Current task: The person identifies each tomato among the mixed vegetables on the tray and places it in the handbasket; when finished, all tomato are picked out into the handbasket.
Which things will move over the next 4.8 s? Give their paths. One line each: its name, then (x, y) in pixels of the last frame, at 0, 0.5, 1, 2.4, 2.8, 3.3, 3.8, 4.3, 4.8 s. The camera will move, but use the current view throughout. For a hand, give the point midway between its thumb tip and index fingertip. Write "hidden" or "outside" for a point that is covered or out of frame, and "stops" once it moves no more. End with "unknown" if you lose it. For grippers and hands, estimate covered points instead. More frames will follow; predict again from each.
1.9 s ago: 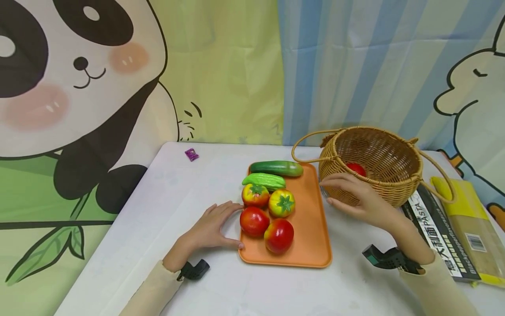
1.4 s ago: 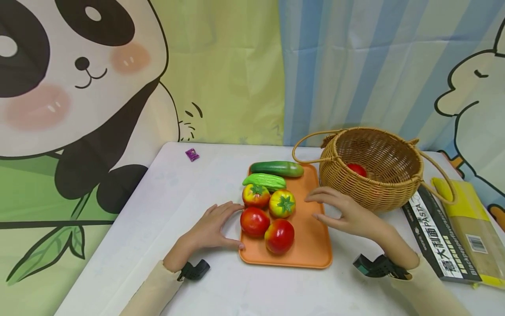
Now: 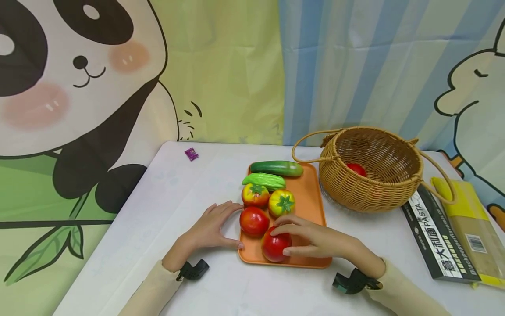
red tomato with yellow patch: (277, 245) (278, 248) (285, 247) (296, 246) (296, 242) (298, 233) (302, 225) (308, 216) (313, 211)
right hand: (277, 246) (274, 251) (279, 251) (284, 256) (286, 252) (288, 244) (290, 235) (296, 226) (303, 221)

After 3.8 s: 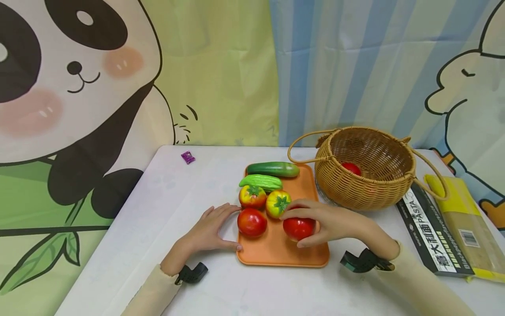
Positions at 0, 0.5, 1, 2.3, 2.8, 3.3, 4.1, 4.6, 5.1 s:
red tomato with yellow patch: (299, 225) (305, 216) (310, 211) (345, 182) (358, 170) (364, 162) (363, 161) (360, 161) hidden
right hand: (288, 234) (293, 226) (300, 220) (335, 189) (348, 177) (356, 164) (356, 161) stops

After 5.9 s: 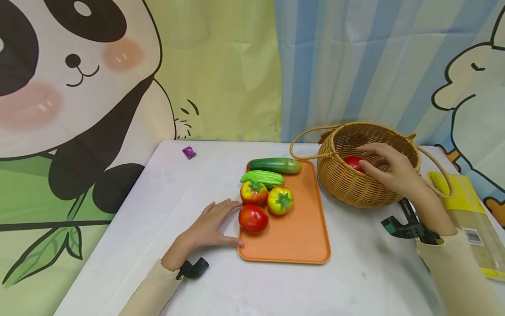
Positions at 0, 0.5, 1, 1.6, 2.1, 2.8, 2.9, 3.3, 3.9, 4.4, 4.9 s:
yellow tomato with green stem: (280, 200) (280, 200) (280, 200) (280, 200) (280, 200) (280, 200) (280, 200) (280, 200) (280, 200) (280, 202) (289, 214)
right hand: (359, 158) (356, 162) (354, 160) (343, 166) (333, 175) (313, 192) (310, 194) (298, 201) (284, 204) (278, 210) (280, 218)

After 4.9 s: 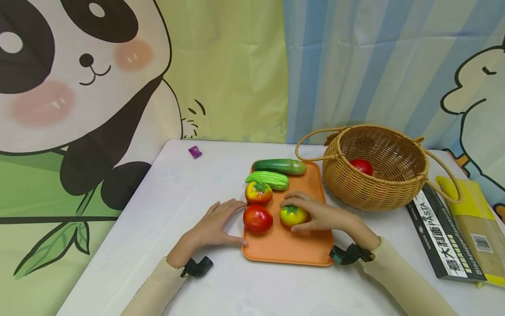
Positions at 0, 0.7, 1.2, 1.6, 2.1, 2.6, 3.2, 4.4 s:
yellow tomato with green stem: (294, 215) (298, 219) (300, 218) (304, 212) (310, 209) (312, 206) (315, 204) (330, 186)
right hand: (284, 219) (287, 224) (290, 222) (294, 214) (299, 212) (304, 206) (309, 205) (327, 188)

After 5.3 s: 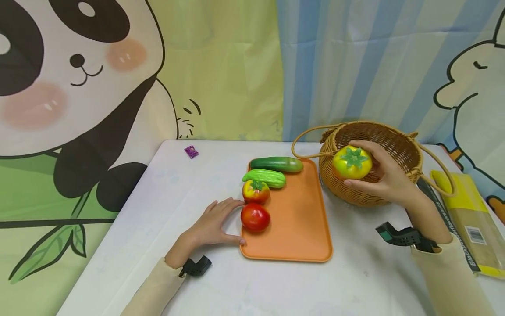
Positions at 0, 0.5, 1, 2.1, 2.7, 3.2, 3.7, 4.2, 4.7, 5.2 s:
yellow tomato with green stem: (352, 162) (366, 154) (369, 149) (356, 148) (343, 155) stops
right hand: (349, 166) (364, 155) (366, 148) (354, 147) (353, 147) (354, 148) (353, 151) (354, 152) (346, 164) (326, 178)

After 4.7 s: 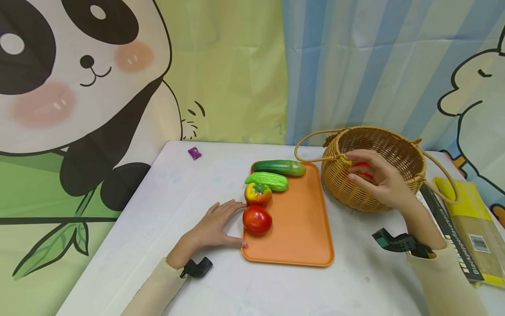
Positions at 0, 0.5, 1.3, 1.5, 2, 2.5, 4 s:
red tomato: (257, 219) (257, 219) (257, 219) (257, 219) (257, 219) (257, 220) (265, 236)
right hand: (349, 168) (328, 181) (299, 204) (291, 211) (273, 220) (258, 221) (257, 244)

